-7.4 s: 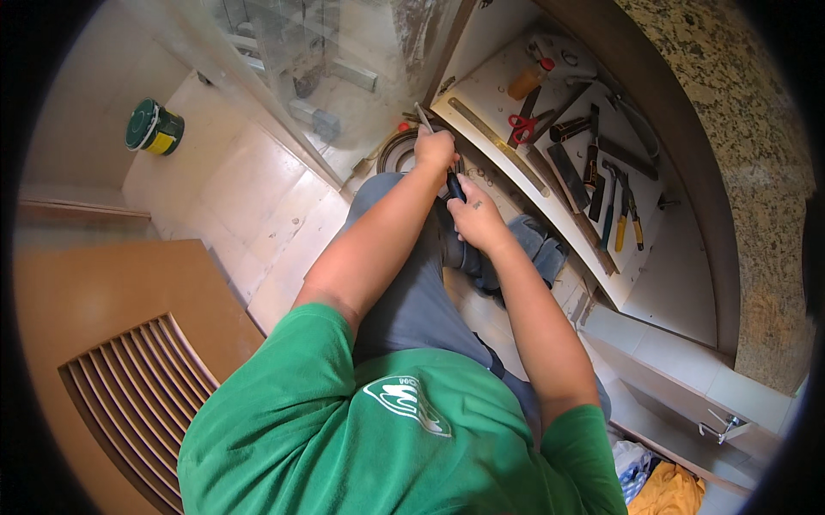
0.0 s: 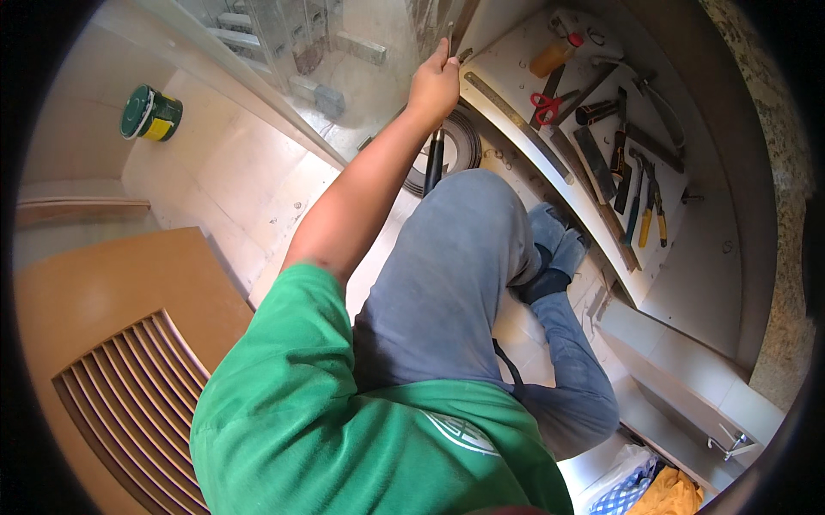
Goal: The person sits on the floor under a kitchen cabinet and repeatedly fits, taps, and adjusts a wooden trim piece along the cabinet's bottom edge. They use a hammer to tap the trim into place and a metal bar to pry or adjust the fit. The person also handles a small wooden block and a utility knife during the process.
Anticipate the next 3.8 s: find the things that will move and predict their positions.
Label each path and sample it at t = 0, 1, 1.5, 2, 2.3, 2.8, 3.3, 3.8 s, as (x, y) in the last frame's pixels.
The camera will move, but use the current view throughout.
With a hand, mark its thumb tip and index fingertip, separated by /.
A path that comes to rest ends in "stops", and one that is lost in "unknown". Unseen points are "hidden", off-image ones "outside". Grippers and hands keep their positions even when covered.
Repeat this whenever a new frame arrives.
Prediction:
long metal file with black handle: (440, 118) (446, 107) (448, 103) (449, 102) (450, 104) (455, 91) (453, 83) (457, 78)
left hand: (453, 58)/(441, 41) (459, 44)/(447, 25) (464, 31)/(449, 11) (465, 30)/(449, 11) (464, 32)/(449, 12) (472, 13)/outside (476, 4)/outside (478, 6)/outside

